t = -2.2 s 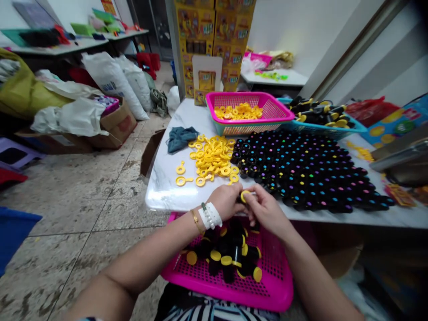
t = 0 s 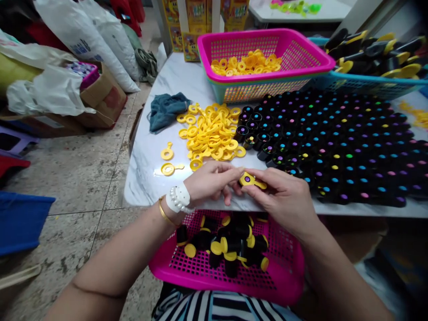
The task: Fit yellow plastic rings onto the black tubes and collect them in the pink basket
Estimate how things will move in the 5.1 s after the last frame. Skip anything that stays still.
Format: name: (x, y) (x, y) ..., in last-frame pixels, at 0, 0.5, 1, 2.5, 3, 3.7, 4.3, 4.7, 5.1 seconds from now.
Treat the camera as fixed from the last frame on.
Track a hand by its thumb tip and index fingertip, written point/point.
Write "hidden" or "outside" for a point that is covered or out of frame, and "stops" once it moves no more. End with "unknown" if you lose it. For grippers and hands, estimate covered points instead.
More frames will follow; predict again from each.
yellow plastic ring: (168, 169) (168, 169) (168, 169) (282, 224) (303, 232) (267, 198) (258, 196) (261, 197) (262, 199)
black tube: hidden hidden hidden hidden (298, 179) (255, 195) (251, 199) (256, 203) (256, 206)
left hand: (247, 175)/(249, 187) (248, 177)/(251, 189) (249, 175)/(247, 195) (296, 243)/(286, 210) (296, 184)/(292, 174) (257, 204)/(262, 181) (266, 209)/(263, 199) (266, 196)/(258, 199) (265, 195)/(259, 193)
right hand: (246, 185)/(242, 173) (264, 184)/(256, 178) (246, 176)/(245, 170) (289, 217)/(284, 215) (303, 244)/(299, 228) (275, 202)/(265, 189) (262, 194)/(252, 184) (262, 194)/(253, 184) (275, 195)/(260, 189)

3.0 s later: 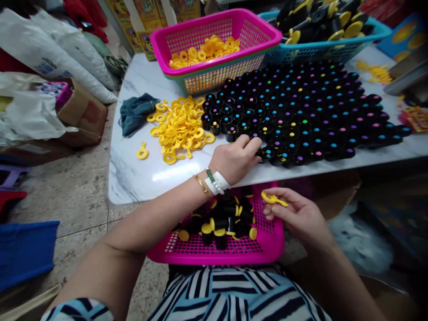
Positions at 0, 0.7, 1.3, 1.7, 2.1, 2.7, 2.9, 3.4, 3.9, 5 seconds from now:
yellow plastic ring: (270, 197) (231, 174) (225, 174) (226, 175) (225, 175) (222, 187) (216, 221) hidden hidden hidden
black tube: (258, 152) (221, 173) (219, 178) (222, 180) (221, 182) (217, 193) (216, 228) hidden hidden hidden
yellow plastic ring: (170, 158) (170, 158) (170, 158) (170, 158) (170, 158) (170, 158) (171, 155) (243, 185) (255, 190) (231, 172)
black tube: hidden hidden hidden hidden hidden hidden hidden hidden (265, 154) (226, 176)
left hand: (259, 157)/(255, 149) (226, 181)/(225, 160) (231, 183)/(230, 175) (229, 172)/(226, 177) (227, 171)/(226, 171) (210, 167)/(210, 170) (181, 164)/(172, 156) (249, 173)/(243, 137) (269, 161)/(262, 144) (234, 181)/(230, 177)
right hand: (269, 206)/(267, 195) (234, 174)/(229, 166) (226, 171)/(223, 165) (226, 171)/(223, 165) (234, 169)/(226, 168) (220, 186)/(222, 184) (225, 207)/(223, 201) (243, 189)/(236, 175) (264, 182)/(266, 177) (230, 164)/(236, 170)

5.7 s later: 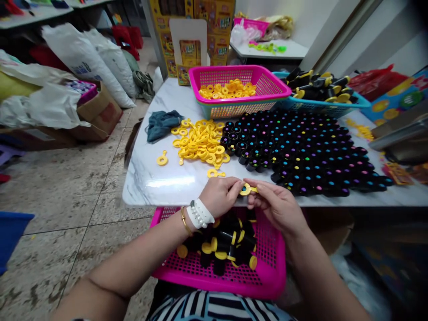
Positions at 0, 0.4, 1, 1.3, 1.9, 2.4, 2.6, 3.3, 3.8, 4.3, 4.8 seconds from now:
yellow plastic ring: (245, 188) (250, 193) (249, 190) (245, 192) (241, 191) (253, 229) (252, 234) hidden hidden hidden hidden
black tube: (241, 192) (244, 196) (246, 194) (240, 195) (236, 195) (254, 236) (249, 243) hidden hidden hidden hidden
yellow plastic ring: (220, 190) (220, 190) (220, 190) (220, 190) (220, 190) (220, 190) (220, 190) (255, 205) (243, 185) (245, 185) (249, 183)
black tube: hidden hidden hidden hidden hidden hidden hidden (252, 167) (238, 183) (239, 184) (241, 183)
left hand: (242, 185)/(245, 192) (246, 188)/(245, 194) (245, 187)/(244, 193) (250, 202)/(249, 189) (244, 199)/(244, 195) (239, 190)/(244, 177) (227, 171)/(235, 170) (251, 176)/(249, 174) (243, 188)/(247, 177) (244, 190)/(246, 182) (245, 190)/(247, 185)
right hand: (255, 186)/(245, 184) (254, 189)/(250, 187) (247, 190)/(250, 191) (253, 191)/(254, 193) (239, 189)/(236, 184) (248, 233)/(247, 220) (246, 233)/(246, 220) (260, 209)/(254, 204) (247, 182)/(246, 178) (246, 175)/(250, 180) (245, 175)/(250, 178)

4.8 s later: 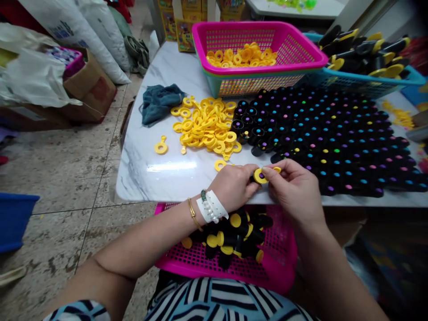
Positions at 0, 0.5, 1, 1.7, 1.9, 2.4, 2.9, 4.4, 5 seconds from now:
yellow plastic ring: (261, 176) (261, 178) (262, 186) (267, 238) hidden hidden hidden hidden hidden
black tube: (254, 177) (253, 181) (253, 187) (261, 243) hidden hidden hidden hidden hidden
yellow plastic ring: hidden hidden hidden hidden (229, 137) (237, 148) (296, 218) (269, 187) (266, 190)
left hand: (258, 187)/(261, 180) (262, 182)/(263, 170) (261, 190)/(262, 183) (230, 186)/(232, 174) (231, 166)/(229, 160) (238, 164)/(234, 164) (305, 197)/(295, 186) (272, 188)/(263, 191) (259, 197)/(257, 195)
right hand: (262, 170)/(266, 173) (268, 171)/(264, 180) (259, 174)/(262, 178) (256, 237)/(258, 224) (258, 231)/(254, 215) (276, 217)/(271, 213) (307, 213)/(304, 210) (268, 182)/(273, 188) (270, 181)/(276, 189)

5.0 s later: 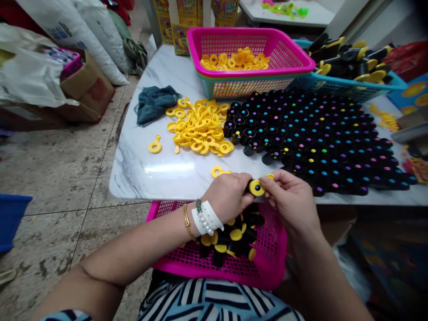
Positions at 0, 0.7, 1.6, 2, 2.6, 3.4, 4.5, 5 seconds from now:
black tube: (250, 187) (251, 191) (248, 196) hidden hidden hidden hidden hidden
yellow plastic ring: (217, 171) (217, 171) (217, 171) (228, 187) (319, 205) (267, 187) (271, 187) (261, 208)
black tube: hidden hidden hidden hidden (313, 189) (263, 187) (267, 192) (257, 210)
left hand: (250, 194)/(249, 193) (256, 187)/(253, 188) (253, 206)/(247, 195) (229, 192)/(233, 190) (309, 204)/(308, 185) (265, 196)/(273, 190) (275, 197)/(273, 183) (267, 216)/(256, 203)
right hand: (260, 179)/(266, 187) (257, 180)/(264, 189) (248, 210)/(250, 194) (269, 223)/(267, 209) (331, 204)/(319, 196) (277, 182)/(273, 180) (290, 186)/(279, 182) (264, 203)/(257, 206)

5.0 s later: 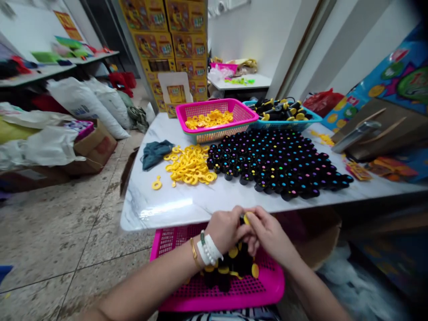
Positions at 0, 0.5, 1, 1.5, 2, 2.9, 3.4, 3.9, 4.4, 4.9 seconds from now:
pink plastic basket: (217, 270) (214, 261) (219, 265) (217, 263) (213, 268) stops
yellow plastic ring: hidden hidden (214, 173) (214, 177) (234, 194) (259, 223) (262, 208) (246, 203) (246, 201) (242, 202)
black tube: hidden hidden hidden hidden hidden (246, 178) (241, 197) (240, 201) (241, 201) (235, 203)
left hand: (250, 225)/(242, 216) (212, 256)/(210, 255) (218, 188)/(215, 178) (214, 180)/(214, 176) (235, 203)/(240, 196) (251, 184)/(245, 173) (246, 203)/(243, 188) (246, 208)/(243, 199) (249, 212)/(243, 204) (248, 211)/(243, 203)
right hand: (243, 212)/(241, 218) (268, 241)/(267, 231) (267, 234)/(263, 235) (261, 222)/(257, 225) (269, 225)/(265, 214) (261, 223)/(260, 227) (262, 211)/(257, 199) (247, 201)/(245, 197) (244, 199)/(243, 197) (242, 202)/(241, 200)

